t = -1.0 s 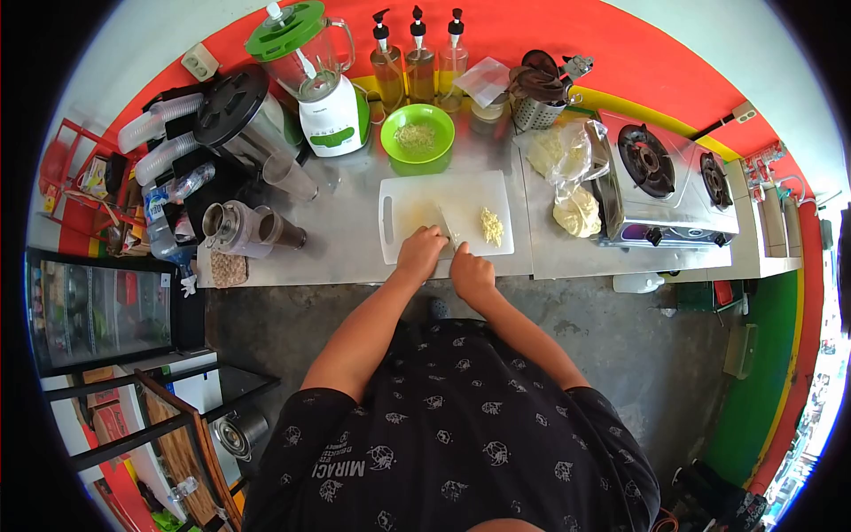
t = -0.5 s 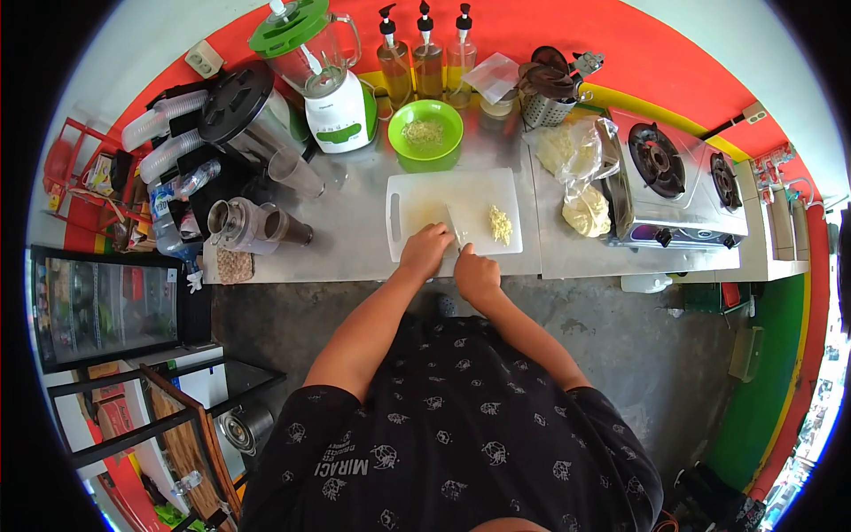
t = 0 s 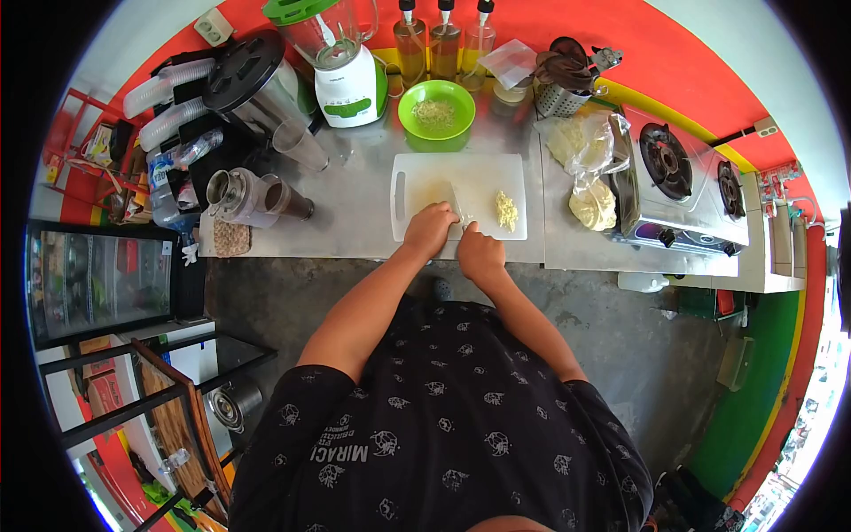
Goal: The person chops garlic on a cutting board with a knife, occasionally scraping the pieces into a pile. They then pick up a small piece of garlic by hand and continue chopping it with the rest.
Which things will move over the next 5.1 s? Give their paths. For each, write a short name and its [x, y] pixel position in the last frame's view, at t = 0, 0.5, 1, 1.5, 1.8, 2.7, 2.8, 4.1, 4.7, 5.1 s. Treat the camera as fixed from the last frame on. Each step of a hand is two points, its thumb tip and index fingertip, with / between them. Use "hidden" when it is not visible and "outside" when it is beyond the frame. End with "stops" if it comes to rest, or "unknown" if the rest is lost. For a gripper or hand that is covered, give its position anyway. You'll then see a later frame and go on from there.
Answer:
left hand: [449, 220]/[455, 220] [451, 217]/[454, 217] [451, 216]/[454, 211] [451, 216]/[449, 214] [448, 218]/[437, 220] [445, 224]/[450, 222] [443, 224]/[450, 221] [439, 224]/[443, 218] stops
right hand: [467, 238]/[475, 233] [467, 245]/[474, 235] [467, 245]/[473, 235] [465, 247]/[471, 238] [465, 250]/[470, 242] [462, 243]/[468, 233] [460, 242]/[467, 230] [457, 252]/[464, 240] [449, 240]/[458, 234] [450, 247]/[459, 236]

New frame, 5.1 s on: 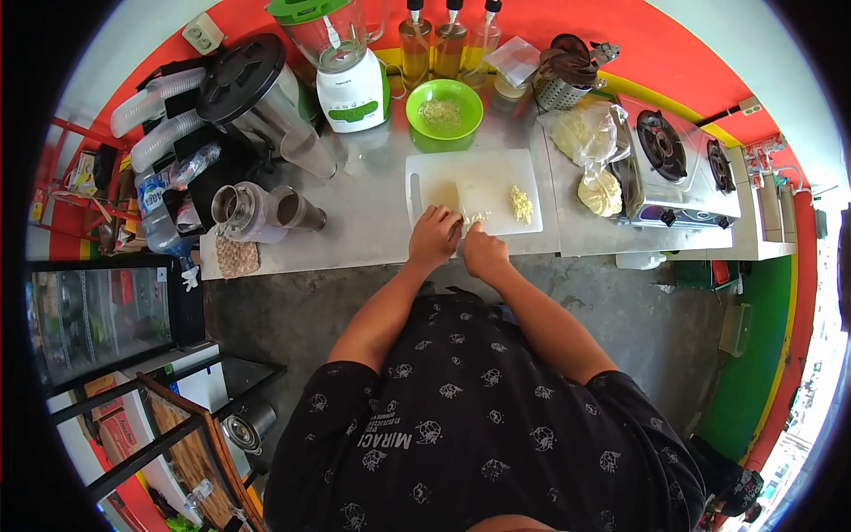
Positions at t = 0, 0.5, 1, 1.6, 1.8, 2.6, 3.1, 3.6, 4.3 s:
kitchen knife: [465, 209] [462, 207] [463, 208] [461, 209] [462, 212] [465, 202] [494, 214] [500, 213] [463, 214]
garlic clove: [468, 219] [464, 218] [467, 219] [469, 219] [470, 220] [480, 216] [518, 210] stops
left hand: [460, 223]/[459, 218] [459, 222]/[458, 217] [459, 221]/[459, 217] [458, 222]/[458, 218] [459, 222]/[459, 218] [451, 220]/[450, 218] [424, 208]/[424, 205] [416, 206]/[408, 197] [411, 196]/[405, 192]
right hand: [472, 245]/[480, 233] [471, 246]/[478, 229] [473, 247]/[478, 231] [472, 247]/[478, 231] [474, 254]/[479, 237] [469, 235]/[481, 230] [495, 239]/[506, 242] [501, 237]/[512, 241] [471, 240]/[482, 246]

